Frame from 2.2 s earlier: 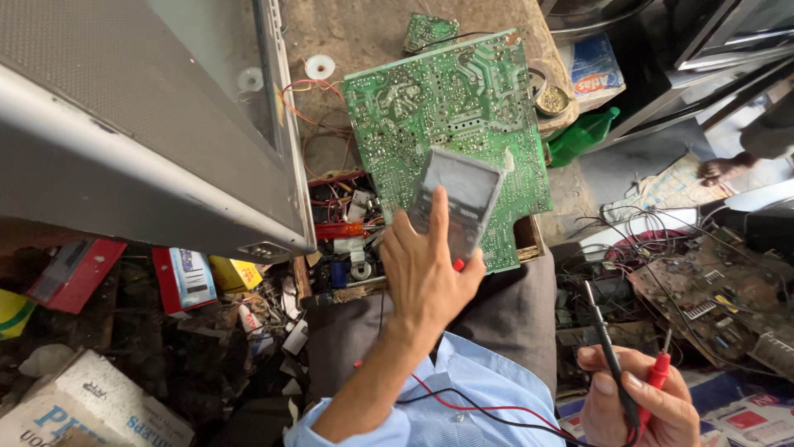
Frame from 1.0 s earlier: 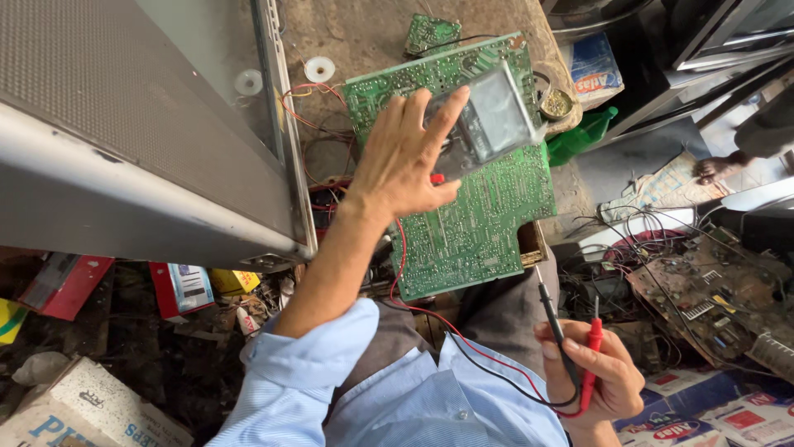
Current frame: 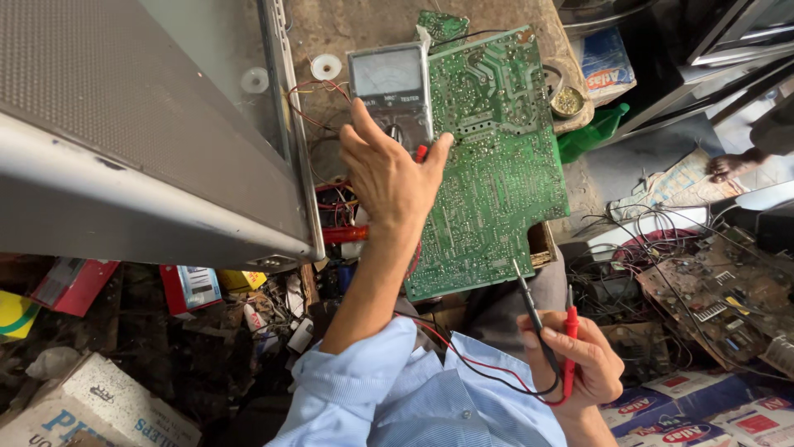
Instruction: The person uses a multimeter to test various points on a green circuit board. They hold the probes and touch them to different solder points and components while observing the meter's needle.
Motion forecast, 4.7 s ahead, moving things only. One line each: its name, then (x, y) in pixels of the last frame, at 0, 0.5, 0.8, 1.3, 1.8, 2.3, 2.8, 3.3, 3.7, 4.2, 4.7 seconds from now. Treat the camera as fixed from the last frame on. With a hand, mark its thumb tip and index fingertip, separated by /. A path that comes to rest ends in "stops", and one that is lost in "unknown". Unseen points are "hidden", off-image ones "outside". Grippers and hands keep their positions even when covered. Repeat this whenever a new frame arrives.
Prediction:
analog multimeter: (392, 104) (384, 108) (407, 171) (395, 165) stops
red test probe: (571, 344) (565, 320) (569, 312) (565, 308) (530, 314) (532, 258) (523, 252) (519, 232) (509, 230) (513, 232) (520, 230)
black test probe: (536, 320) (533, 296) (538, 291) (535, 297) (381, 301) (445, 285) (455, 255) (455, 257) (446, 249) (449, 242) (452, 236)
left hand: (445, 139)/(353, 103) (435, 147)/(345, 110) (462, 210)/(372, 172) (444, 263)/(395, 223) (401, 286)/(393, 272) (465, 268)/(448, 264) (473, 237)/(463, 231) (474, 240)/(465, 234) (465, 233)/(452, 229) (467, 228)/(457, 215) (470, 225)/(460, 212)
right hand: (531, 329)/(549, 326) (526, 305)/(547, 304) (530, 296)/(550, 296) (527, 296)/(542, 290) (506, 299)/(502, 289) (528, 253)/(513, 236) (514, 244)/(525, 233) (507, 220)/(518, 210) (497, 220)/(507, 211) (503, 222)/(511, 214) (507, 217)/(516, 210)

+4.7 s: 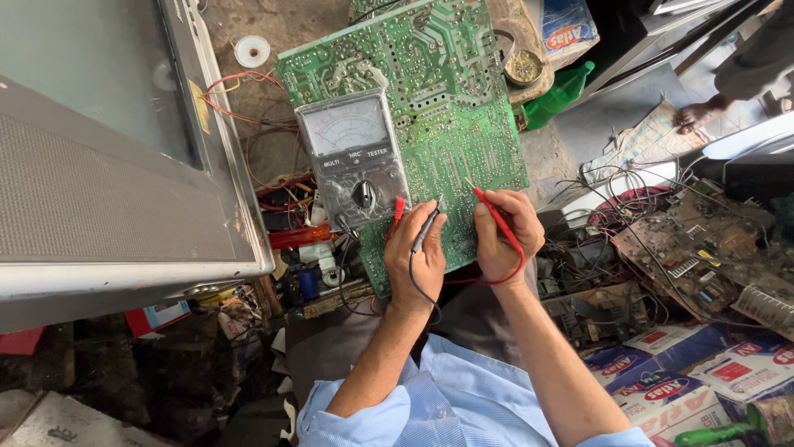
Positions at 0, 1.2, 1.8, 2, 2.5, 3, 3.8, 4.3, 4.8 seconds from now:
right hand: (481, 202)/(490, 194) (472, 207)/(471, 199) (473, 206)/(474, 199) (474, 205)/(475, 199) (478, 207)/(480, 204) (476, 206)/(478, 203) (475, 206)/(475, 200) (475, 205)/(475, 199) (482, 209)/(484, 206)

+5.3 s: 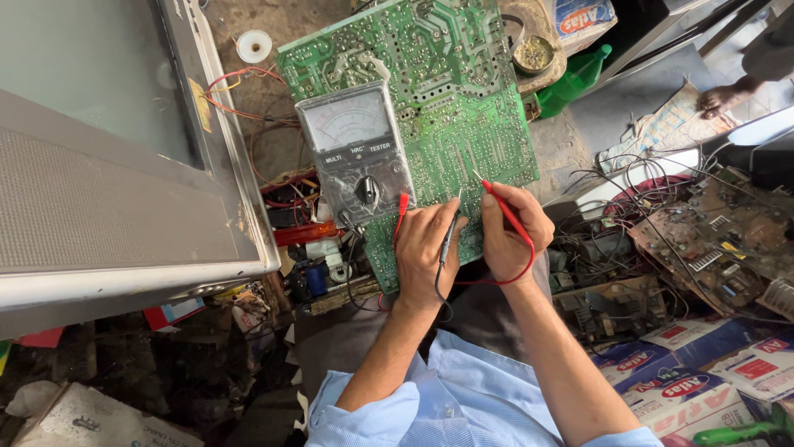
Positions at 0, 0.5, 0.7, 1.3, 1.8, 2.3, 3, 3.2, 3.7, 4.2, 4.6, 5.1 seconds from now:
red test probe: (505, 211) (505, 207) (515, 208) (522, 212) (505, 210) (501, 209) (521, 213) (521, 212) (507, 215) (498, 217) (501, 212) (518, 208)
black test probe: (449, 236) (449, 236) (448, 237) (448, 236) (450, 236) (449, 235) (442, 237) (438, 236) (439, 235) (440, 234) (442, 234) (463, 215)
left hand: (465, 220)/(456, 198) (464, 219)/(457, 198) (464, 220)/(456, 199) (462, 221)/(455, 199) (460, 220)/(455, 198) (460, 221)/(454, 199) (455, 218)/(446, 200) (454, 218)/(443, 200) (453, 216)/(443, 198) (452, 216)/(444, 198) (454, 215)/(445, 197) (471, 188)/(461, 166)
right hand: (489, 194)/(496, 186) (489, 195)/(496, 182) (498, 197)/(500, 185) (503, 199)/(507, 194) (482, 200)/(482, 196) (477, 198)/(479, 195) (501, 199)/(508, 196) (503, 200)/(509, 195) (483, 200)/(491, 196) (474, 197)/(478, 194) (480, 197)/(485, 188) (502, 194)/(509, 186)

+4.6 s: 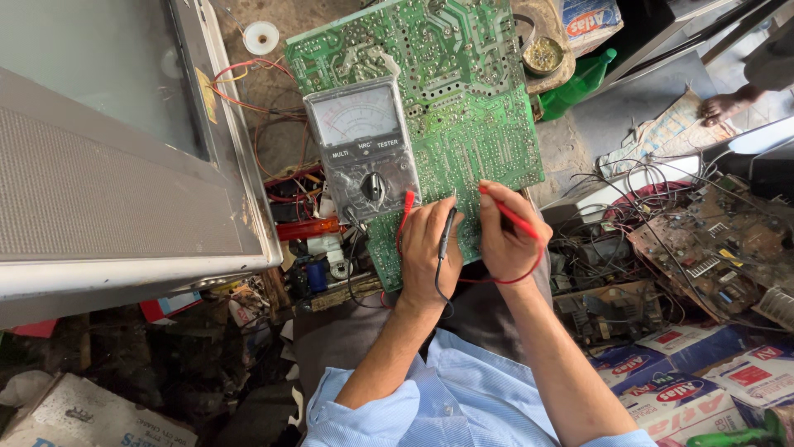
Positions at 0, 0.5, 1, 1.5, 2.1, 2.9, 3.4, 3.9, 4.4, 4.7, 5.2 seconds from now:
red test probe: (507, 212) (524, 208) (507, 183) (497, 178) (497, 172) (493, 173) (484, 173) (482, 173) (482, 174) (482, 174) (495, 170)
black test probe: (447, 232) (469, 214) (462, 212) (459, 208) (459, 200) (458, 200) stops
left hand: (459, 214)/(451, 195) (478, 187)/(469, 164) (471, 190)/(461, 162) (470, 189)/(462, 173) (468, 188)/(455, 157) (466, 189)/(454, 159) stops
right hand: (486, 196)/(492, 187) (508, 194)/(516, 186) (497, 171)/(503, 163) (487, 169)/(492, 162) (482, 168)/(492, 156) (478, 163)/(485, 149) (468, 165)/(470, 148) (463, 167)/(467, 149) (466, 166)/(468, 152) (467, 167)/(468, 153) (481, 159)/(480, 146)

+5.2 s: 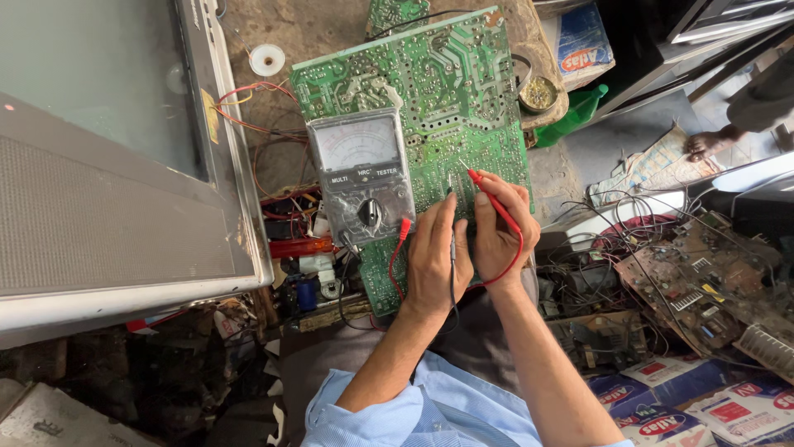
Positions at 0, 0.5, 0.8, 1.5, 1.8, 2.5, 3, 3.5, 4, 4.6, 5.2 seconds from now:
red test probe: (494, 202) (494, 205) (488, 204) (488, 204) (483, 205) (485, 206) (503, 201) (506, 198) (504, 200) (502, 161) (509, 180)
black test probe: (452, 231) (453, 231) (454, 231) (451, 231) (453, 231) (453, 232) (465, 212) stops
left hand: (463, 222)/(450, 193) (463, 222)/(452, 193) (464, 220)/(454, 192) (462, 221)/(451, 193) (463, 220)/(453, 192) (464, 222)/(454, 192) (475, 201)/(465, 169) stops
right hand: (481, 191)/(480, 179) (480, 194)/(480, 183) (474, 195)/(475, 183) (473, 193)/(475, 181) (469, 194)/(471, 183) (472, 196)/(473, 185) (494, 196)/(498, 184) (497, 194)/(503, 182) (494, 197)/(499, 185) (489, 154)/(492, 140) (492, 164)/(496, 161)

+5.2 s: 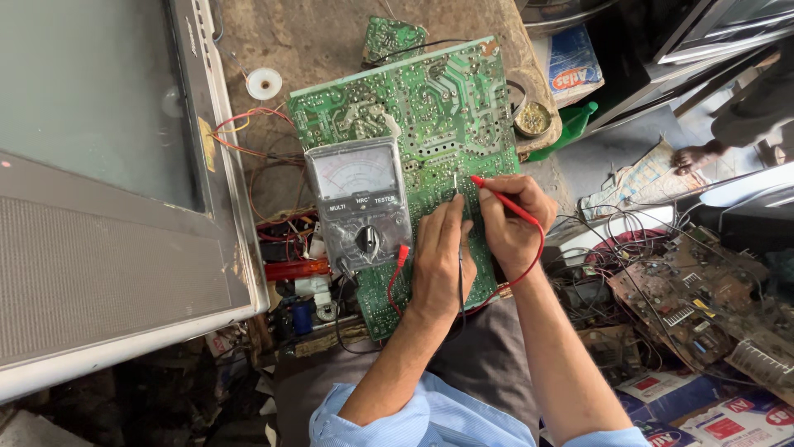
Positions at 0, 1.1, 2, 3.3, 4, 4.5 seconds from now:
red test probe: (505, 201) (495, 201) (495, 195) (487, 195) stops
right hand: (487, 186)/(492, 182) (475, 187)/(478, 179) (471, 185)/(476, 178) (462, 185)/(470, 179) stops

